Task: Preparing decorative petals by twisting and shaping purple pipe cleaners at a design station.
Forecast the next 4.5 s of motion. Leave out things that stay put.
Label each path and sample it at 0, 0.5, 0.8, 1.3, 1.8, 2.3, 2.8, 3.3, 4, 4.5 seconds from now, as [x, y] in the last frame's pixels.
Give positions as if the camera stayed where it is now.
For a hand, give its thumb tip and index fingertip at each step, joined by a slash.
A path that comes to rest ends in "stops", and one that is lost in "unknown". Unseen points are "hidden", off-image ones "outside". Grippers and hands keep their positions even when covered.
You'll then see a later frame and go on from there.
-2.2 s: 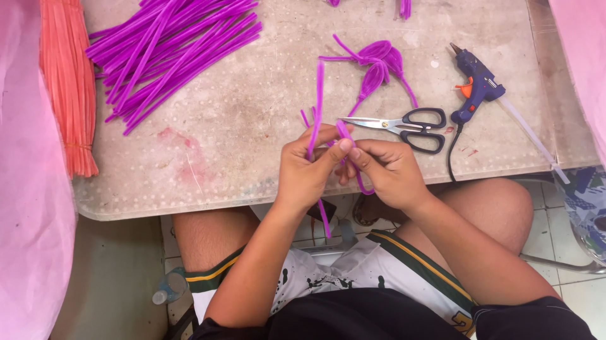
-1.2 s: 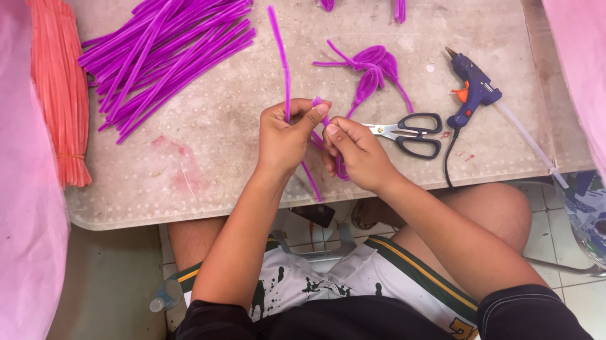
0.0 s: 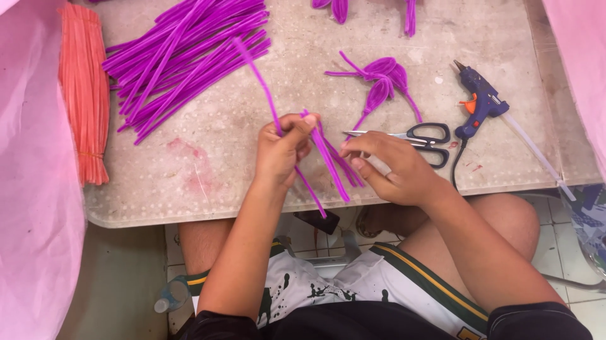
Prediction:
folded purple pipe cleaner: [328, 159] [338, 169] [337, 157] [336, 151] [339, 153] [345, 148] [325, 136] [341, 137] stops
long purple pipe cleaner: [279, 129] [294, 135] [298, 137] [300, 138] [301, 134] [305, 131] [272, 138] [327, 179] [379, 134] [368, 143]
left hand: [316, 115]/[317, 119] [332, 129]/[328, 135] [340, 136]/[339, 136] [336, 141]/[339, 138] [339, 136]/[341, 140] [339, 127]/[343, 131] [264, 109]/[284, 116] [313, 122]/[325, 138] [333, 142]/[346, 123] [326, 152]/[345, 125]
right hand: [352, 160]/[341, 150] [344, 179]/[335, 173] [338, 172]/[333, 169] [340, 159]/[339, 172] [343, 158]/[344, 147] [351, 147]/[353, 181] [323, 174]/[327, 139] [352, 160]/[347, 164] [383, 120]/[369, 127] [366, 134]/[356, 141]

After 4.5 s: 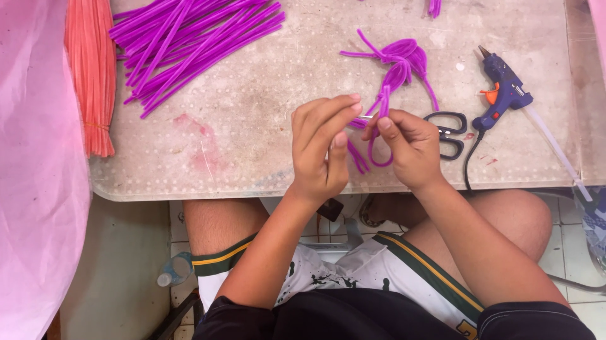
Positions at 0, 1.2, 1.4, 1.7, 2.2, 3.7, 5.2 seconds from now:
long purple pipe cleaner: [382, 127] [329, 128] [334, 131] [352, 137] [363, 145] [344, 128] [338, 160]
left hand: [340, 133]/[361, 105] [315, 97]/[319, 91] [319, 101]/[323, 94] [348, 112]/[352, 104] [364, 119]/[367, 106] [333, 91]/[331, 91] [351, 126]/[351, 119]
right hand: [380, 118]/[369, 125] [410, 130]/[416, 106] [388, 138]/[392, 113] [360, 143]/[358, 127] [369, 129]/[352, 148] [360, 148]/[358, 171] [368, 125]/[365, 128]

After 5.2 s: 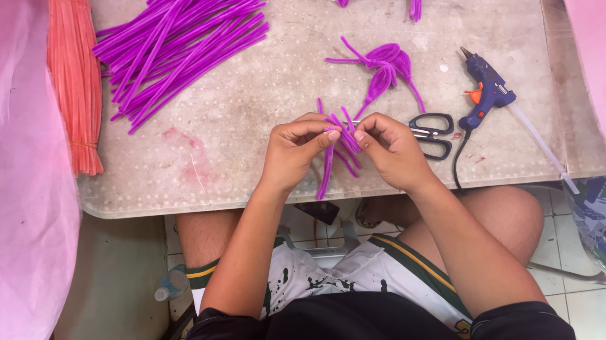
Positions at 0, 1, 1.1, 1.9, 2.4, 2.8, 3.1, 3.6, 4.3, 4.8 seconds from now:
folded purple pipe cleaner: [346, 134] [358, 134] [357, 135] [353, 138] [367, 130] [359, 149] [351, 161] [318, 192] [286, 223] [275, 236]
long purple pipe cleaner: [328, 168] [333, 183] [331, 185] [334, 192] [333, 181] [338, 172] [327, 146] [292, 141] [297, 165] [310, 177]
short purple pipe cleaner piece: [337, 134] [337, 134] [337, 134] [337, 134] [337, 134] [337, 134] [337, 134] [337, 134] [329, 118] [333, 133]
left hand: [339, 134]/[339, 127] [344, 149]/[342, 150] [342, 150]/[339, 152] [346, 154]/[340, 159] [334, 138]/[332, 139] [336, 130]/[335, 128] [315, 122]/[314, 119] [251, 105]/[253, 107] [291, 115]/[281, 105] [339, 137]/[336, 118]
right hand: [356, 131]/[353, 134] [363, 135]/[364, 124] [363, 136]/[363, 125] [354, 141]/[353, 137] [373, 131]/[373, 128] [361, 152]/[362, 151] [343, 163]/[357, 169] [335, 176]/[341, 175] [355, 139]/[359, 138] [358, 146]/[357, 140]

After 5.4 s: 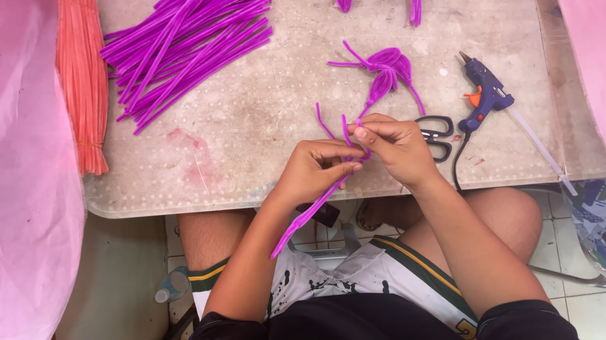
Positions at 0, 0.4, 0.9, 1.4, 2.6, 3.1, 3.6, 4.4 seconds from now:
folded purple pipe cleaner: [286, 238] [285, 239] [293, 230] [296, 229] [297, 231] [306, 232] [317, 220] [313, 223]
long purple pipe cleaner: [327, 194] [321, 194] [326, 179] [327, 180] [321, 177] [325, 179] [320, 166] [321, 172]
short purple pipe cleaner piece: [353, 140] [363, 130] [351, 137] [349, 138] [345, 140] [342, 142] stops
left hand: [360, 169]/[365, 153] [351, 159]/[360, 148] [351, 145]/[349, 133] [346, 141]/[346, 137] [339, 133]/[338, 129] [341, 133]/[339, 127] [348, 137]/[345, 132] [335, 132]/[332, 132]
right hand: [358, 130]/[350, 129] [360, 118]/[349, 123] [363, 132]/[357, 150] [361, 134]/[351, 150] [356, 134]/[347, 151] [349, 138]/[339, 151] [351, 142]/[348, 163] [352, 151]/[359, 166]

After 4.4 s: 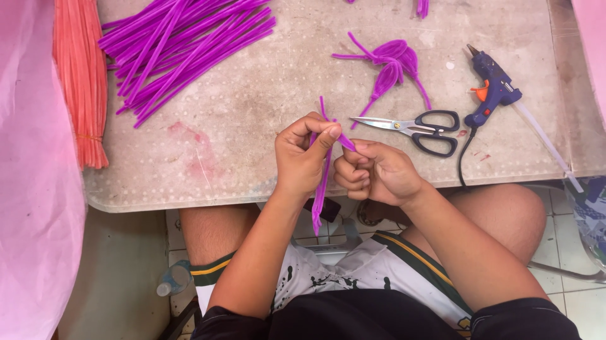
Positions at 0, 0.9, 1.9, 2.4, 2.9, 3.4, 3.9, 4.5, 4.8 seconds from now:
folded purple pipe cleaner: [316, 219] [320, 229] [357, 179] [374, 155] [374, 175] [369, 187] [358, 180] [365, 192] [367, 195]
long purple pipe cleaner: [325, 167] [329, 169] [334, 118] [323, 118] [331, 120] [331, 121] [323, 120] stops
short purple pipe cleaner piece: [345, 141] [361, 122] hidden hidden [375, 136] [362, 144] [356, 160] [352, 164] [351, 164]
left hand: [340, 127]/[337, 126] [336, 121]/[338, 114] [366, 147]/[336, 96] [334, 123]/[341, 112] [341, 122]/[348, 116] [339, 121]/[347, 119] [330, 120]/[338, 118] stops
right hand: [356, 146]/[364, 161] [373, 128]/[371, 120] [353, 153]/[365, 156] [382, 142]/[361, 124] [376, 129]/[376, 107] [355, 154]/[369, 108] [350, 161]/[358, 159] [354, 163]/[352, 146] [351, 166]/[353, 165]

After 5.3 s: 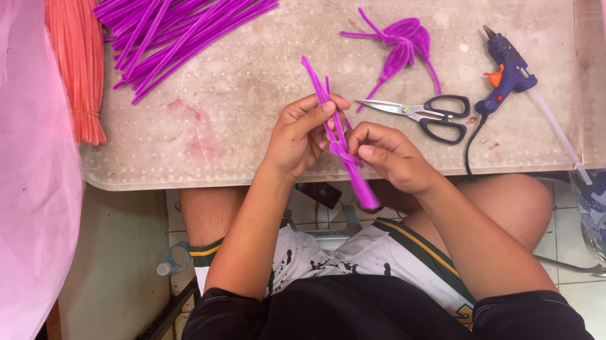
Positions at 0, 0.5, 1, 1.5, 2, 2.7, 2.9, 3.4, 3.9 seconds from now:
folded purple pipe cleaner: [363, 189] [355, 176] [342, 115] [368, 173] hidden hidden hidden hidden [389, 173]
long purple pipe cleaner: [324, 99] [307, 95] [274, 88] [319, 102] [307, 94] [312, 90] [317, 96] [333, 110] [338, 103]
short purple pipe cleaner piece: [343, 153] [335, 140] [344, 133] [346, 131] hidden hidden hidden hidden hidden
left hand: [331, 105]/[345, 103] [313, 99]/[328, 97] [278, 86]/[291, 85] [339, 110]/[349, 109] [309, 89]/[318, 86] [356, 116]/[350, 113] [355, 117]/[351, 113] [369, 144]/[374, 141] [364, 144]/[367, 141]
right hand: [361, 147]/[356, 153] [355, 150]/[354, 144] [359, 141]/[355, 140] [348, 142]/[341, 161] [351, 123]/[356, 138] [352, 123]/[363, 123] [356, 120]/[367, 121] [372, 151]/[375, 181] [365, 152]/[357, 185]

